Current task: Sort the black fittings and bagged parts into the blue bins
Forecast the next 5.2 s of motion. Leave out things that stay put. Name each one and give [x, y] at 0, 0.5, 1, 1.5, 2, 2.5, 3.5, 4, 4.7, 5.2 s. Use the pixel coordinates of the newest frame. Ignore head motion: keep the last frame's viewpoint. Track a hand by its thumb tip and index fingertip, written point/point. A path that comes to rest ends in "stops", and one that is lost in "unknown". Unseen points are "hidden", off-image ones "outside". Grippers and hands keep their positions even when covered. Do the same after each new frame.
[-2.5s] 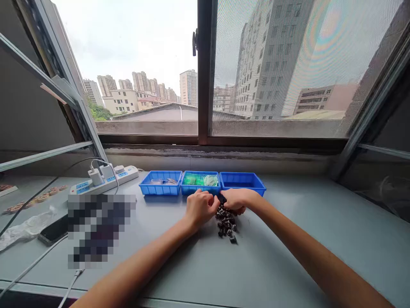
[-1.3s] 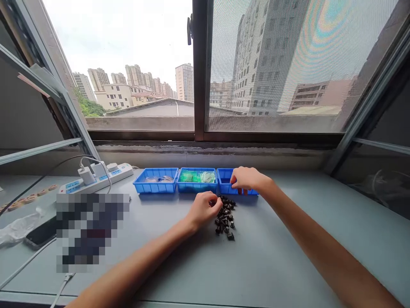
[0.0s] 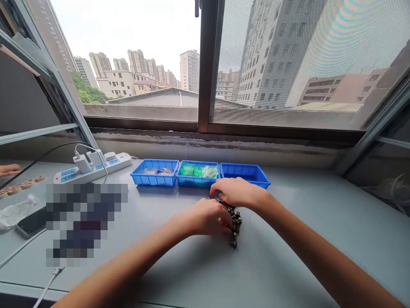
blue plastic bin: [198, 175] [198, 175] [198, 175] [198, 175] [198, 175] [198, 175] [198, 175] [198, 175] [198, 176] [195, 186]
bunch of green bagged parts: [198, 171] [198, 171] [198, 171] [198, 171] [198, 171] [198, 171] [198, 171] [198, 171] [198, 170] [196, 182]
pile of black fittings: [233, 219] [234, 219] [236, 213] [235, 208] [239, 211] [236, 214] [240, 212] [250, 217] [250, 238] [250, 238]
left hand: [226, 233]/[230, 234] [232, 263]/[215, 245] [244, 241]/[231, 237] [248, 236]/[229, 231] [244, 238]/[244, 229] [222, 200]/[220, 194] [236, 207]/[229, 192] [252, 209]/[240, 192] [206, 189]/[211, 179] [204, 195]/[207, 194]
right hand: [223, 197]/[211, 197] [223, 198]/[218, 201] [235, 197]/[227, 197] [239, 186]/[235, 188] [239, 177]/[231, 176] [253, 193]/[245, 195] [249, 196]/[242, 194] [251, 198]/[243, 198] [247, 196]/[240, 196] [247, 196]/[240, 196]

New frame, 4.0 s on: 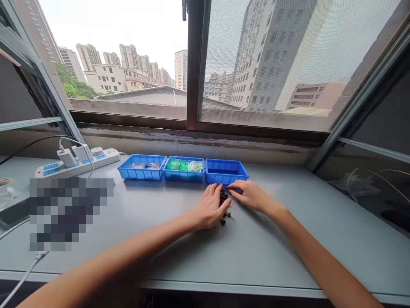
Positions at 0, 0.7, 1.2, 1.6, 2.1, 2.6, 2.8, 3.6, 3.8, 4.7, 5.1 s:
blue plastic bin: [184, 169] [183, 171] [180, 180] [183, 188] [200, 195] [207, 190] [205, 190] [202, 192] [202, 190] [202, 183] [216, 169]
bunch of green bagged parts: [184, 165] [183, 166] [181, 177] [186, 182] [201, 191] [201, 193] [199, 195] [191, 215] [193, 215] [193, 221] [204, 235]
left hand: [230, 200]/[222, 186] [191, 184]/[196, 174] [188, 188]/[191, 188] [192, 197]/[193, 194] [208, 208]/[207, 209] [207, 212]/[208, 189] [206, 209]/[202, 190] [199, 209]/[198, 196] [197, 206]/[197, 200] [200, 203]/[203, 197] [202, 206]/[204, 198]
right hand: [231, 191]/[225, 192] [226, 189]/[221, 190] [226, 188]/[221, 189] [223, 180]/[216, 181] [216, 188]/[213, 186] [209, 200]/[220, 173] [205, 207]/[217, 176] [207, 216]/[211, 188] [207, 216]/[211, 188] [211, 217]/[220, 187] [219, 198]/[238, 168]

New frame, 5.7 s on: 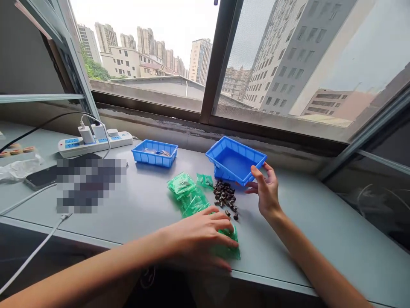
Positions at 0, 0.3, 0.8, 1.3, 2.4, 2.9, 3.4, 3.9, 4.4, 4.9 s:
blue plastic bin: [236, 160] [235, 161] [237, 160] [222, 170] [195, 157] [194, 159] [192, 163] stops
blue plastic bin: [155, 154] [155, 154] [155, 154] [155, 154] [155, 154] [155, 154] [155, 154] [155, 154] [155, 154] [145, 155]
bunch of green bagged parts: [200, 208] [194, 202] [195, 211] stops
bunch of clear bagged parts: [157, 152] [157, 152] [157, 152] [157, 152] [157, 152] [157, 152] [157, 152] [157, 152] [157, 152] [143, 153]
left hand: [230, 265]/[236, 251] [220, 242]/[225, 243] [202, 194]/[201, 198] [214, 182]/[220, 185] [191, 162]/[196, 162] [191, 164]/[194, 165] [210, 178]/[212, 177] [208, 176]/[208, 174] [201, 173]/[206, 165] [172, 155]/[173, 152]
right hand: [250, 166]/[257, 162] [250, 165]/[256, 161] [258, 166]/[252, 163] [245, 170]/[237, 163] [247, 171]/[237, 161] [246, 172]/[237, 163] [244, 172]/[236, 165] [240, 174]/[235, 167] [242, 177]/[238, 173] [243, 177]/[242, 172]

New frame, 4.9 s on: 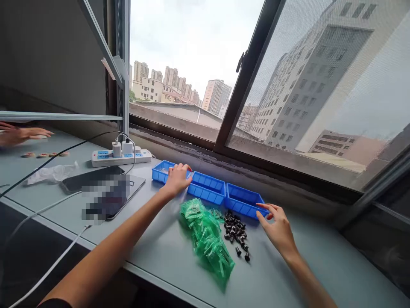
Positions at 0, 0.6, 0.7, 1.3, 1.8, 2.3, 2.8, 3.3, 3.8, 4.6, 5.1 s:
blue plastic bin: [168, 174] [166, 174] [169, 180] [164, 203] [165, 200] [186, 188] [189, 191] [166, 157] [171, 172] stops
bunch of clear bagged parts: [165, 171] [166, 181] [166, 183] [167, 199] [165, 207] [163, 214] [167, 207] stops
left hand: [190, 177]/[190, 174] [184, 178]/[181, 170] [183, 187]/[183, 178] [169, 232]/[170, 207] [162, 225]/[166, 203] [169, 233]/[161, 197] [189, 223]/[196, 196] [185, 171]/[186, 170] [180, 182]/[185, 182] [180, 187]/[185, 183] [188, 181]/[194, 177]
right hand: [258, 210]/[255, 205] [243, 199]/[239, 195] [226, 193]/[216, 192] [169, 202]/[178, 187] [164, 224]/[156, 200] [184, 204]/[188, 181] [208, 191]/[209, 180] [225, 194]/[224, 184] [243, 205]/[238, 199] [247, 209]/[243, 204] [244, 207]/[241, 199]

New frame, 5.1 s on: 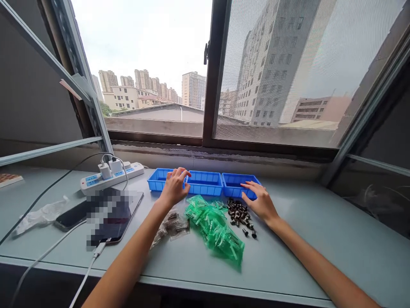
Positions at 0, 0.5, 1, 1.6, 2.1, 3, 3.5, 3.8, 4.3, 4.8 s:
left hand: [185, 184]/[190, 178] [197, 192]/[204, 191] [203, 186]/[207, 186] [249, 209]/[246, 216] [239, 202]/[240, 211] [235, 199]/[239, 209] [235, 199]/[238, 208] [235, 200]/[239, 209] [235, 198]/[235, 206] [237, 190]/[238, 200]
right hand: [243, 193]/[239, 186] [246, 193]/[240, 188] [244, 190]/[245, 183] [241, 206]/[237, 208] [237, 200]/[233, 198] [240, 199]/[236, 198] [240, 200]/[236, 200] [241, 201]/[239, 202] [239, 192]/[238, 190] [238, 194]/[238, 192]

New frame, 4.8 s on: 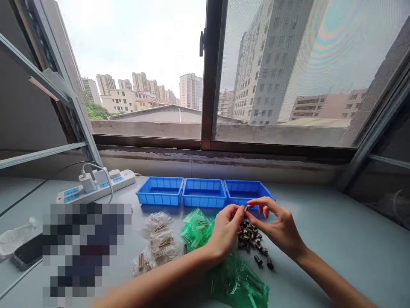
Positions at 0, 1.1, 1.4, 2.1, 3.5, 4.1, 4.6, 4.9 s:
small black fitting: [245, 209] [243, 208] [243, 209] [243, 207] [258, 197] [257, 198] hidden hidden
right hand: [247, 210]/[246, 207] [250, 211]/[246, 204] [247, 213]/[243, 211] [246, 210]/[240, 207] [257, 196]/[256, 196] [256, 197]/[255, 197] [252, 201]/[250, 194] [243, 219]/[240, 211]

